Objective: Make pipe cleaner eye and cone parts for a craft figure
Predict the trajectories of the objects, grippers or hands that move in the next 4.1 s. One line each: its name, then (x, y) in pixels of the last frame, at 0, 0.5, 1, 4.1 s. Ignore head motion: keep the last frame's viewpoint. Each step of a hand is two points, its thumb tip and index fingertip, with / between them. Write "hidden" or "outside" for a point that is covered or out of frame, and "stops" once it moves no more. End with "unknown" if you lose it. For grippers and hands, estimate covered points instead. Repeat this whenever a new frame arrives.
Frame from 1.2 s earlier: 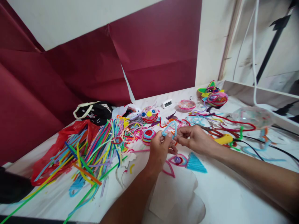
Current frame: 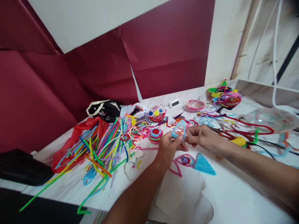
left hand: (185, 136)/(183, 137) (186, 136)/(184, 138) (144, 116)/(145, 116) unknown
right hand: (186, 141)/(192, 143) (186, 140)/(192, 145) (186, 134)/(194, 138) (191, 136)/(197, 137)

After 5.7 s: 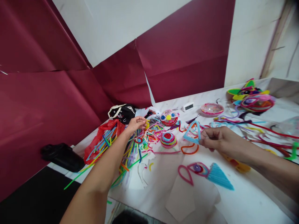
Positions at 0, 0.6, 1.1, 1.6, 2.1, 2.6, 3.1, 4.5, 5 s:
green pipe cleaner with hooked end: (130, 167) (130, 167) (130, 167) (130, 167) (130, 167) (130, 167) (130, 167) (130, 167) (142, 176)
left hand: (146, 122)/(145, 121) (141, 141)/(141, 138) (129, 131)/(129, 130) unknown
right hand: (200, 144)/(209, 147) (201, 143)/(209, 146) (201, 144)/(211, 147) (200, 145)/(211, 148) (200, 144)/(211, 147) (202, 144)/(211, 148) (201, 144)/(214, 146) (207, 141)/(215, 144) (207, 141)/(217, 145)

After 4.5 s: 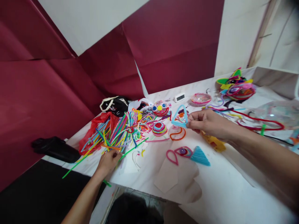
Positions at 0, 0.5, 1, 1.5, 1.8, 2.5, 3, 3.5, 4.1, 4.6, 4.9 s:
light blue pipe cleaner triangle frame: (180, 118) (180, 118) (180, 118) (179, 120) (178, 120) (178, 121) stops
green pipe cleaner with hooked end: (126, 154) (130, 159) (127, 149) (131, 133) stops
bent yellow pipe cleaner: (106, 143) (106, 143) (106, 143) (106, 143) (106, 143) (106, 143) (109, 149) (108, 146) (105, 148) (102, 148) (102, 148)
left hand: (122, 154)/(119, 158) (128, 158)/(127, 156) (123, 158)/(124, 157) (123, 131)/(123, 130) (121, 156)/(122, 158) (121, 161)/(120, 163) (116, 153)/(116, 151) (117, 153)/(118, 152) (117, 153)/(117, 154) (119, 156)/(120, 156) (124, 158)/(122, 157)
right hand: (187, 127)/(194, 129) (187, 127)/(195, 129) (187, 127)/(195, 129) (185, 129)/(194, 131) (185, 130)/(194, 131) (185, 131)/(194, 131) (184, 130)/(191, 132) stops

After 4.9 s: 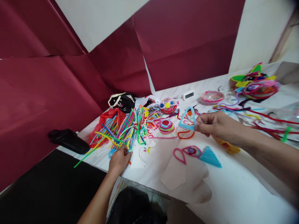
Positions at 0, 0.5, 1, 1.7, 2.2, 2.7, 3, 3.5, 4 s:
long light blue pipe cleaner: hidden hidden hidden hidden hidden (121, 117) (120, 114) (126, 110) (126, 94)
orange pipe cleaner: (129, 162) (126, 158) (120, 160) hidden hidden hidden hidden hidden hidden
left hand: (131, 152)/(128, 152) (128, 150)/(126, 153) (124, 151)/(124, 152) (115, 140)/(119, 140) unknown

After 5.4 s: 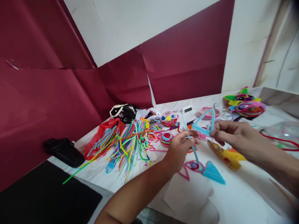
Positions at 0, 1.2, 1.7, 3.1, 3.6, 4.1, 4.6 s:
light blue pipe cleaner triangle frame: (206, 123) (195, 140) (203, 154) (191, 142) (196, 145) stops
long light blue pipe cleaner: (191, 142) (194, 141) (206, 137) (243, 93) (235, 97) (248, 92) (245, 108)
left hand: (197, 140)/(198, 135) (199, 148)/(197, 152) (207, 164)/(205, 165) (194, 148)/(193, 147) (197, 151)/(195, 151) (199, 152)/(197, 152) (200, 153)/(198, 151)
right hand: (209, 132)/(217, 140) (201, 150)/(205, 154) (202, 141)/(197, 144) (209, 113)/(210, 110) (202, 118)/(202, 116) (195, 141)/(196, 142) (194, 145)/(200, 148)

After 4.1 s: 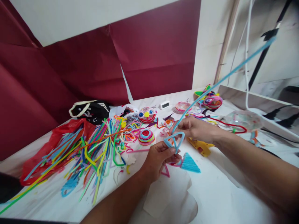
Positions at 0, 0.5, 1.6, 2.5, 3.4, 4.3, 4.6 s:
light blue pipe cleaner triangle frame: (175, 141) (176, 142) (177, 142) (161, 133) (163, 134) (165, 131) (166, 131)
long light blue pipe cleaner: (220, 83) (217, 99) (194, 107) (183, 107) (170, 130) (174, 127) (170, 127)
left hand: (178, 149)/(176, 149) (179, 149)/(177, 147) (178, 150)/(179, 152) (167, 140)/(165, 142) (165, 139)/(164, 141) stops
right hand: (174, 137)/(174, 138) (173, 141)/(179, 144) (174, 144)/(175, 143) (170, 141)/(177, 138) (172, 145)/(178, 145) (172, 138)/(180, 139) (172, 139)/(178, 140)

